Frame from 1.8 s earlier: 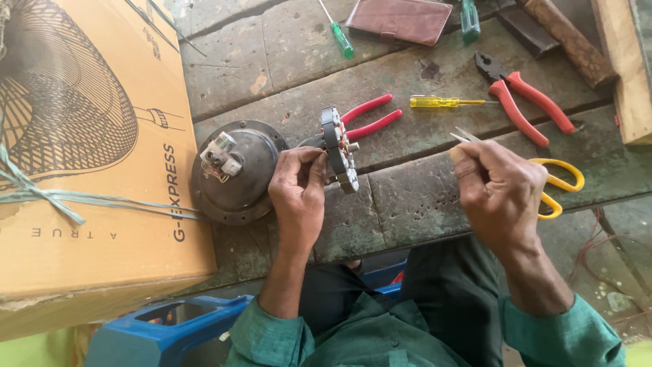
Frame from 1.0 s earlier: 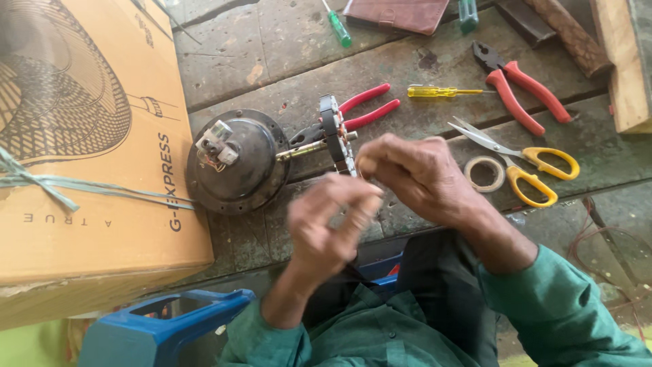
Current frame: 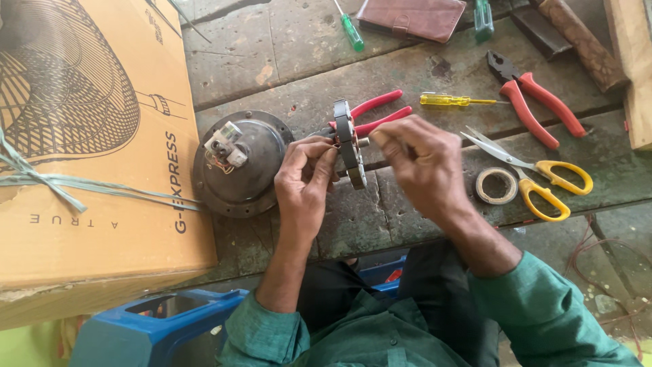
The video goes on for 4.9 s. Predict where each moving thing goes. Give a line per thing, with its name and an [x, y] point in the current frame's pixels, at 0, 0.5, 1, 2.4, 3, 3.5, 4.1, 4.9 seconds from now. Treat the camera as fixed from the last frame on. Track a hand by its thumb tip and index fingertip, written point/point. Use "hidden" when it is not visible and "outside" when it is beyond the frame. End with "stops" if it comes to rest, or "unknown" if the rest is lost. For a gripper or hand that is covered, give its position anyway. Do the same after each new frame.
thin copper winding wire: [368, 139] [448, 155] [436, 215] [369, 141] [443, 179] [400, 189] [365, 150] [359, 145]
left hand: [332, 153]/[333, 150] [329, 151]/[330, 146] [405, 200]/[407, 181] [334, 154]/[337, 149] [332, 150]/[333, 142] [408, 216]/[411, 201] [333, 169]/[339, 164] [323, 153]/[329, 152]
right hand: [376, 135]/[377, 133] [455, 154]/[458, 150] [446, 213]/[441, 207] [379, 141]/[379, 136] [449, 181]/[452, 175] [418, 193]/[412, 185] [374, 151]/[376, 141] [368, 145]/[369, 138]

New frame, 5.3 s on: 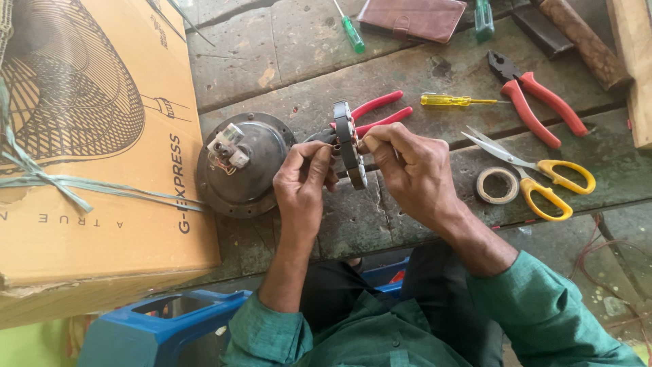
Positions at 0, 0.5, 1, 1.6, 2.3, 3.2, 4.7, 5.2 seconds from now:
thin copper winding wire: [360, 144] [421, 138] [461, 179] [377, 168] [358, 142] [436, 152] [360, 146] [359, 145]
left hand: [326, 150]/[330, 149] [334, 150]/[337, 146] [327, 152]/[325, 143] [382, 193]/[384, 185] [326, 152]/[327, 150] [337, 152]/[336, 147] [328, 162]/[333, 157] [326, 152]/[329, 149]
right hand: [370, 140]/[369, 135] [429, 138]/[428, 136] [468, 182]/[471, 177] [382, 160]/[378, 155] [364, 141]/[367, 133] [443, 151]/[448, 148] [367, 151]/[369, 142] [369, 144]/[368, 136]

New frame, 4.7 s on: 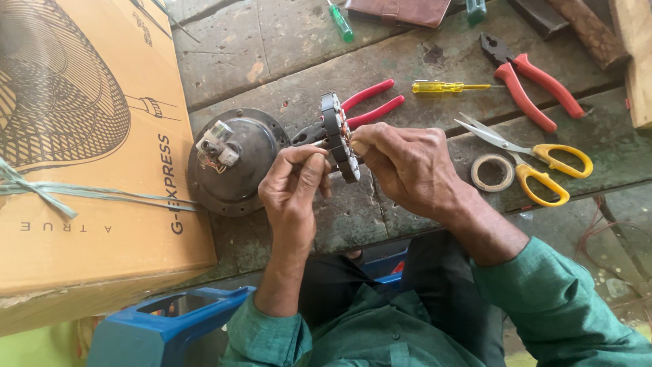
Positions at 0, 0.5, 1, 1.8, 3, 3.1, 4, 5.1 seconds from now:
thin copper winding wire: [349, 142] [349, 141] [401, 135] [435, 229] [351, 141] [352, 141] [451, 154] [350, 144]
left hand: [318, 159]/[322, 154] [316, 149]/[319, 146] [328, 151]/[328, 143] [389, 193]/[391, 173] [318, 151]/[322, 149] [319, 150]/[323, 148] [325, 151]/[327, 144] [315, 156]/[320, 154]
right hand: [356, 147]/[357, 137] [358, 139]/[357, 131] [407, 134]/[407, 132] [458, 239]/[445, 220] [358, 141]/[359, 133] [359, 142]/[359, 132] [458, 154]/[461, 151] [357, 146]/[359, 135]

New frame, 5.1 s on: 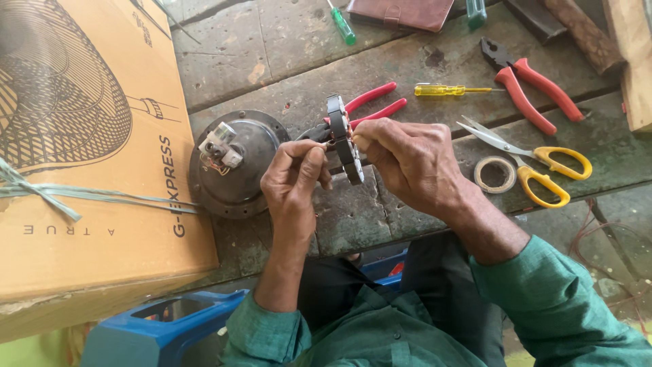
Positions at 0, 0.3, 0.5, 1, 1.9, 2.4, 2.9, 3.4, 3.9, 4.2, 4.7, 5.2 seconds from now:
thin copper winding wire: [352, 140] [355, 141] [356, 140] [423, 131] [402, 171] [357, 141] [354, 139] [363, 137] [435, 150] [454, 181] [428, 205] [361, 148]
left hand: [317, 152]/[321, 150] [321, 150]/[325, 150] [324, 148]/[327, 147] [329, 149]/[331, 144] [410, 210]/[411, 193] [326, 160]/[328, 155] [324, 153]/[325, 154] [330, 148]/[329, 148] [332, 154]/[330, 149] [331, 154]/[330, 147] [409, 204]/[413, 191] [326, 159]/[331, 155]
right hand: [359, 142]/[362, 131] [362, 140]/[362, 132] [365, 136]/[364, 130] [430, 126]/[429, 125] [425, 173]/[420, 161] [366, 142]/[367, 133] [363, 140]/[364, 132] [373, 132]/[371, 126] [444, 152]/[445, 147] [461, 187]/[463, 180] [448, 218]/[440, 207] [372, 150]/[371, 142]

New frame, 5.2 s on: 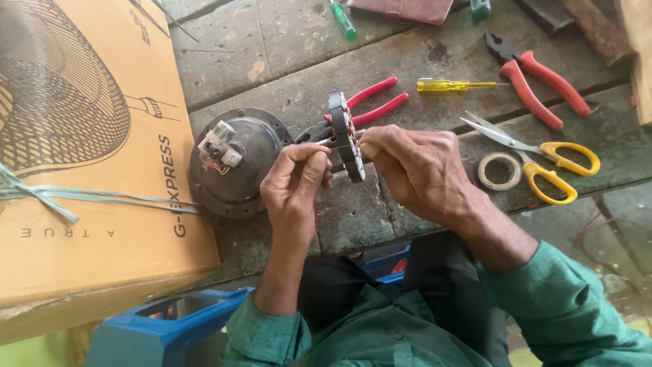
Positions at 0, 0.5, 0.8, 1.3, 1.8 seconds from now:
thin copper winding wire: [358, 146] [361, 140] [371, 140] [407, 149] [418, 148]
left hand: [321, 156]/[326, 152] [328, 150]/[331, 145] [338, 151]/[336, 145] [339, 151]/[333, 142] [343, 159]/[332, 144]
right hand: [369, 148]/[368, 140] [367, 135]/[369, 130] [387, 130]/[382, 128] [459, 141]/[459, 140] [488, 142]/[489, 138]

